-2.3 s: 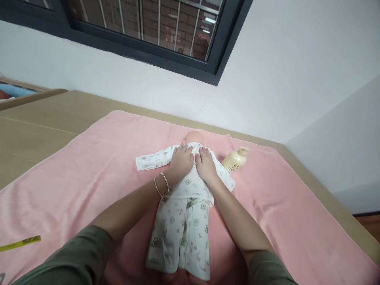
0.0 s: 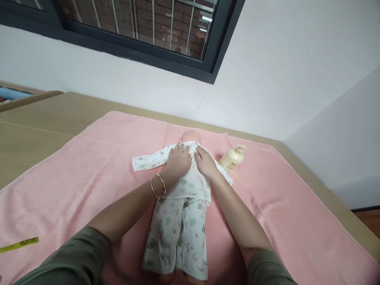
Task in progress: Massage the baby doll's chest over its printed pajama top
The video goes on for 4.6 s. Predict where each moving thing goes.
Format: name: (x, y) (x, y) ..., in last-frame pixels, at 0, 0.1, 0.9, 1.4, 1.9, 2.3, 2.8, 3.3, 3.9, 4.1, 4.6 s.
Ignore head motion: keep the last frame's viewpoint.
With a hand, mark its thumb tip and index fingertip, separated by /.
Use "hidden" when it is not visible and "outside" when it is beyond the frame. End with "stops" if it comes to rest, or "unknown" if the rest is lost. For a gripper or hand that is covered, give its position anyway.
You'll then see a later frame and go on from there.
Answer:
left hand: (188, 153)/(188, 146) (188, 154)/(188, 147) (190, 161)/(192, 154) (187, 155)/(190, 157) (186, 151)/(188, 149) (186, 150)/(189, 145) (179, 140)/(184, 139) (182, 144)/(187, 142) (191, 156)/(195, 154) (198, 159)/(204, 158) (227, 141)/(230, 142)
right hand: (195, 151)/(191, 150) (196, 151)/(192, 149) (198, 151)/(195, 150) (193, 154)/(190, 150) (189, 161)/(189, 152) (192, 153)/(192, 145) (183, 159)/(183, 148) (188, 156)/(186, 148) (232, 142)/(227, 133) (262, 139)/(256, 129) (244, 150)/(238, 139)

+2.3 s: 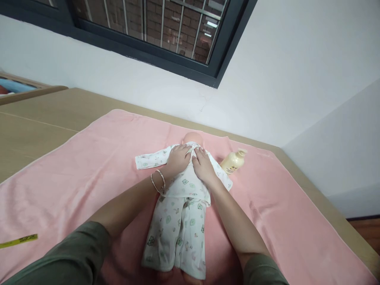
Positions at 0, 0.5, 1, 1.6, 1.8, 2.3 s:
left hand: (188, 151)/(191, 147) (182, 142)/(187, 141) (185, 145)/(190, 144) (193, 158)/(197, 156) (199, 161)/(205, 160) (228, 144)/(232, 146)
right hand: (194, 155)/(194, 147) (185, 160)/(185, 149) (191, 157)/(188, 149) (235, 146)/(230, 137) (264, 145)/(258, 135) (245, 155)/(240, 144)

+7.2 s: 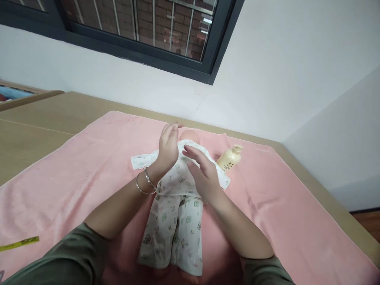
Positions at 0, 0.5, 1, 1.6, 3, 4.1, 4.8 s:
left hand: (175, 124)/(184, 127) (178, 140)/(183, 145) (177, 137)/(182, 144) (178, 140)/(184, 145) (188, 151)/(187, 147) (188, 152)/(188, 148) (187, 155)/(187, 156)
right hand: (189, 161)/(183, 144) (188, 152)/(190, 144) (191, 152)/(192, 145) (189, 151)/(187, 146) (192, 157)/(191, 151) (193, 155)/(192, 150) (192, 152)/(191, 145)

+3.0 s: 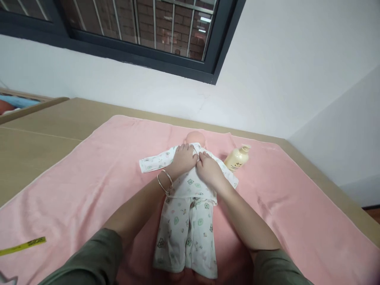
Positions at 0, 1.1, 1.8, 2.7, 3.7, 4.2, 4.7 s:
left hand: (195, 153)/(193, 149) (194, 154)/(194, 150) (194, 157)/(194, 157) (192, 151)/(192, 152) (192, 152)/(197, 149) (193, 156)/(195, 158) unknown

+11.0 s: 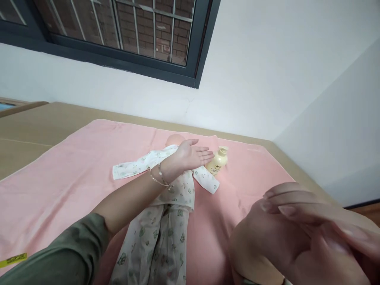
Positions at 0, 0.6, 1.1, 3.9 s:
left hand: (201, 142)/(209, 148) (202, 137)/(212, 143) (183, 147)/(195, 150) (81, 138)/(98, 104)

